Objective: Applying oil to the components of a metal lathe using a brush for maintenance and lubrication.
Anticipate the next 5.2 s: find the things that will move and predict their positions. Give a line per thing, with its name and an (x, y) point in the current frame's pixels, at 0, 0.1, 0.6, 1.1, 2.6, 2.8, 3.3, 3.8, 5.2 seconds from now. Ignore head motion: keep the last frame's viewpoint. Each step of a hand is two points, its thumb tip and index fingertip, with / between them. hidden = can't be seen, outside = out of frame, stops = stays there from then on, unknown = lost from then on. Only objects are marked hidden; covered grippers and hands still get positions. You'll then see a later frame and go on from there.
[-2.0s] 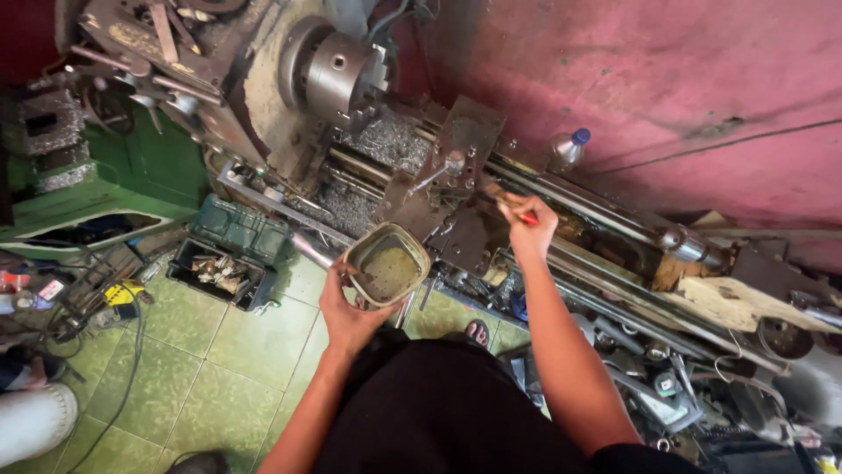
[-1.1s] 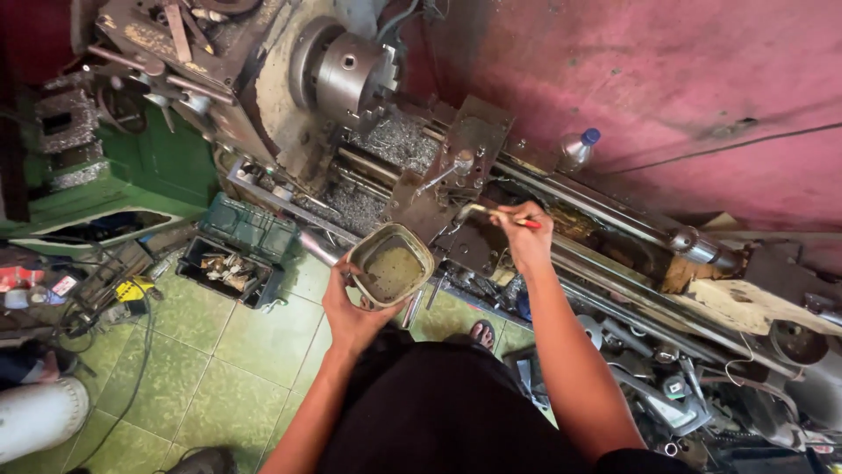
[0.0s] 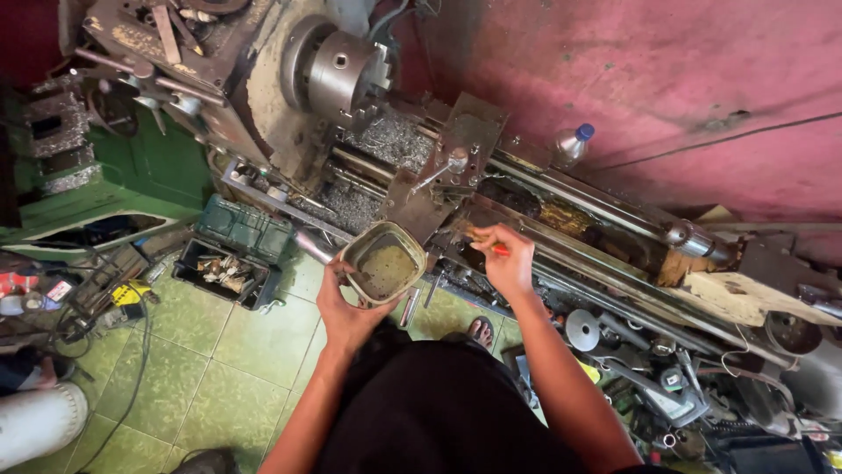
paintbrush with red-tipped wooden handle: (483, 241) (485, 243) (488, 238) (490, 231) (463, 259) (469, 257) (460, 269) (462, 275) (494, 232)
right hand: (469, 243)/(478, 251) (471, 243)/(477, 252) (484, 243)/(492, 252) (492, 223)/(502, 228) (459, 262)/(464, 275) (462, 261)/(470, 271) (462, 274)/(462, 283) (465, 282)/(468, 289) (486, 232)/(496, 236)

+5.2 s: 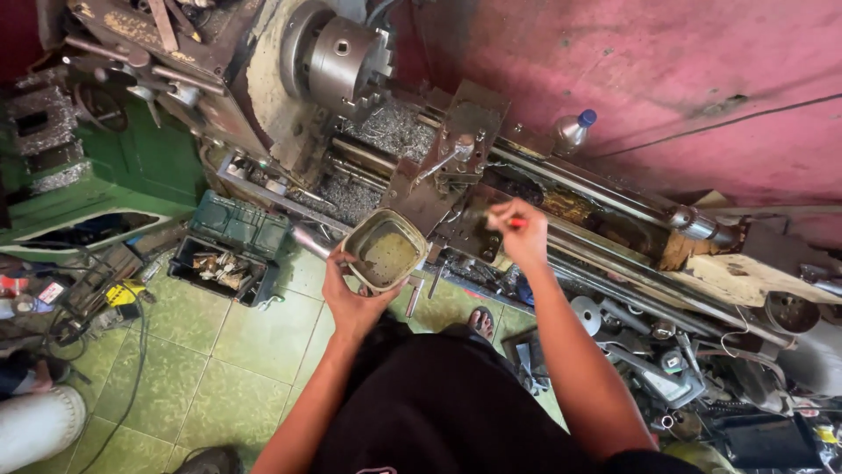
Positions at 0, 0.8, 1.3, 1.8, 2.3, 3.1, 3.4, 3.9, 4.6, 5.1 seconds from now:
square plastic oil tub: (385, 250) (403, 256) (392, 258) (388, 250) (384, 237) (371, 216) (372, 215) (367, 221) stops
paintbrush with red-tipped wooden handle: (497, 220) (494, 225) (518, 181) (504, 188) (511, 159) (499, 117) (515, 90) (499, 115) (478, 101) (463, 108)
left hand: (403, 280)/(352, 259) (418, 288)/(371, 262) (410, 290)/(360, 266) (408, 281)/(356, 260) (405, 267)/(352, 249) (387, 246)/(344, 226) (387, 246)/(344, 224) (383, 252)/(338, 232) stops
right hand: (489, 220)/(500, 224) (492, 217)/(502, 217) (511, 179)/(526, 183) (500, 188)/(511, 186) (509, 159)/(518, 154) (486, 116)/(486, 117) (508, 90)/(513, 88) (487, 118)/(490, 118) (471, 100)/(476, 104) (452, 117)/(450, 117)

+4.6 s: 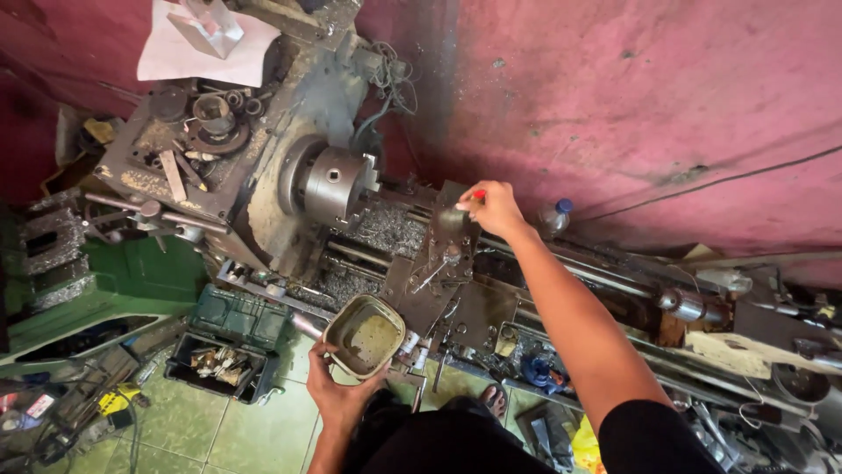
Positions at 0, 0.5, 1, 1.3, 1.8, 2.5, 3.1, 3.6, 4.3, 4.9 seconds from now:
square plastic oil tub: (364, 336) (364, 336) (369, 338) (370, 339) (385, 341) (400, 345) (411, 347) (408, 361) (410, 363) (407, 356)
paintbrush with red-tipped wooden handle: (463, 204) (450, 213) (461, 212) (484, 201) (497, 224) (519, 214) (519, 223) (523, 230) (505, 256) (502, 276)
left hand: (385, 365)/(339, 350) (381, 365)/(337, 349) (387, 368)/(342, 353) (389, 369)/(344, 353) (406, 370)/(359, 355) (420, 373)/(376, 360) (433, 377)/(387, 365) (431, 390)/(384, 381) (431, 392)/(383, 380) (428, 389)/(374, 375)
right hand: (457, 204)/(461, 206) (441, 222)/(438, 222) (450, 215)/(453, 218) (479, 199)/(481, 198) (486, 222)/(488, 222) (516, 209)/(518, 210) (517, 222)/(517, 221) (522, 228)/(522, 222) (505, 257)/(502, 249) (503, 275)/(502, 267)

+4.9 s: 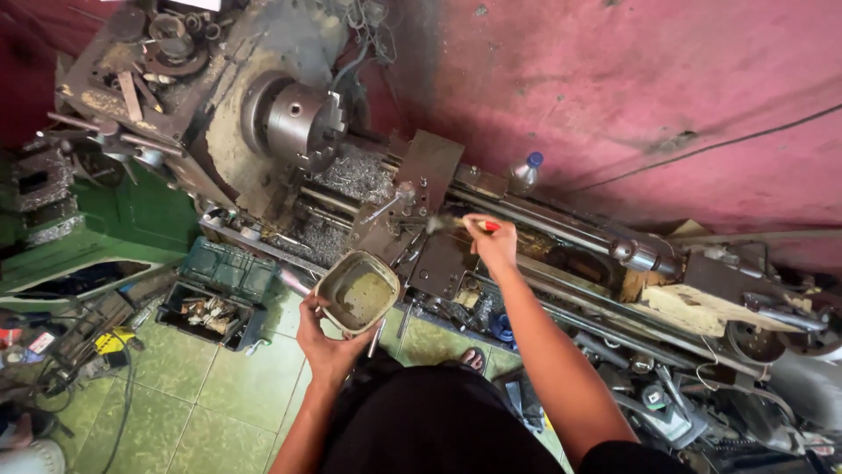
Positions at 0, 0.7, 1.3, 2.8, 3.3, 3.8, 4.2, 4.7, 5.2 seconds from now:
square plastic oil tub: (358, 291) (371, 284) (356, 290) (364, 286) (371, 285) (367, 287) (368, 284) (371, 277) (357, 278)
paintbrush with red-tipped wooden handle: (464, 224) (463, 220) (457, 192) (485, 229) (480, 228) (502, 248) (510, 252) (451, 265) (452, 260)
left hand: (377, 323)/(324, 306) (389, 316)/(337, 291) (379, 320)/(324, 304) (383, 318)/(331, 298) (389, 318)/(339, 294) (384, 319)/(334, 297) (384, 318)/(335, 294) (386, 314)/(338, 285) (375, 315)/(325, 287)
right hand: (465, 223)/(465, 216) (464, 214)/(465, 211) (457, 181)/(459, 191) (482, 223)/(487, 225) (476, 224)/(479, 226) (508, 237)/(512, 241) (506, 246)/(511, 248) (440, 270)/(444, 268) (447, 251)/(453, 250)

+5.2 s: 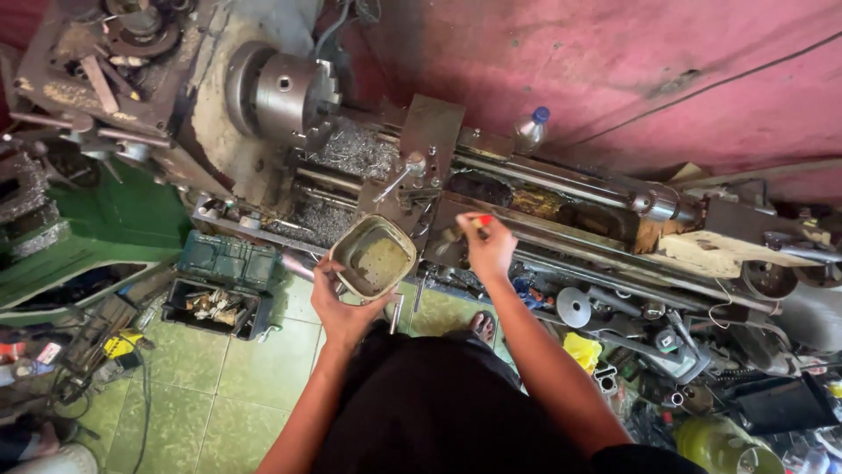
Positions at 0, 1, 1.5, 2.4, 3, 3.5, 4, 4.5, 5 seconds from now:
square plastic oil tub: (374, 257) (381, 265) (376, 267) (381, 269) (380, 265) (383, 265) (378, 269) (396, 277) (407, 276)
paintbrush with red-tipped wooden handle: (464, 228) (486, 208) (496, 218) (489, 211) (523, 240) (479, 255) (471, 235) (480, 240) (436, 262)
left hand: (396, 292)/(342, 270) (400, 299)/(349, 276) (395, 301)/(345, 277) (398, 301)/(349, 277) (396, 299)/(349, 275) (399, 298)/(350, 274) (395, 303)/(346, 279) (404, 311)/(367, 285) (415, 313)/(381, 280)
right hand: (458, 219)/(465, 218) (481, 203)/(484, 200) (498, 216)/(497, 211) (492, 204)/(492, 204) (525, 238)/(526, 238) (472, 253)/(477, 249) (467, 229)/(475, 237) (491, 238)/(492, 234) (437, 265)/(431, 264)

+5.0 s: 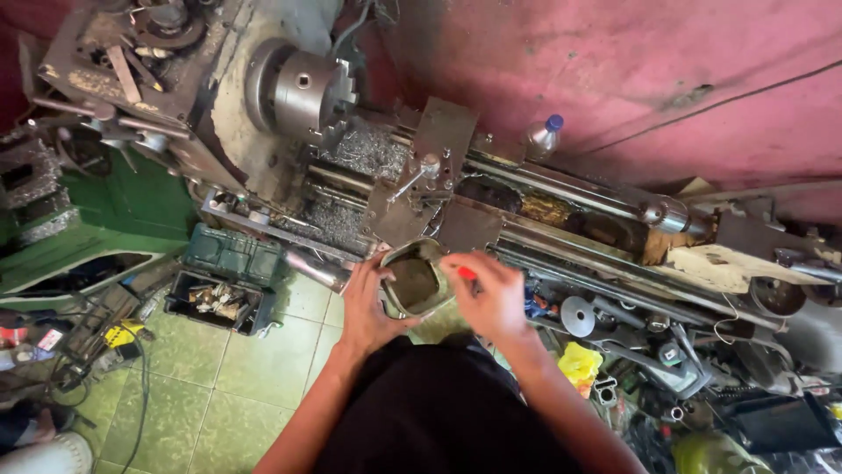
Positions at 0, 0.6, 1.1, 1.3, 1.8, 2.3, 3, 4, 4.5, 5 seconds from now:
square plastic oil tub: (417, 278) (409, 284) (406, 276) (401, 273) (395, 270) (391, 266) (389, 253) (399, 251) (393, 249) (390, 253)
paintbrush with red-tipped wooden handle: (447, 265) (438, 274) (479, 244) (489, 236) (486, 208) (483, 189) (488, 160) (478, 179) (499, 134) (504, 99)
left hand: (423, 315)/(391, 281) (421, 319)/(384, 288) (412, 312)/(378, 282) (409, 309)/(373, 280) (405, 305)/(364, 278) (407, 302)/(363, 274) (403, 288)/(360, 264) (413, 279)/(371, 267) (404, 285)/(365, 260) (405, 288)/(364, 265)
right hand: (448, 268)/(443, 267) (441, 274)/(431, 273) (495, 230)/(494, 227) (505, 224)/(509, 234) (491, 204)/(490, 203) (486, 177)/(488, 179) (491, 155)/(490, 152) (476, 173)/(476, 172) (497, 123)/(495, 126) (507, 96)/(503, 96)

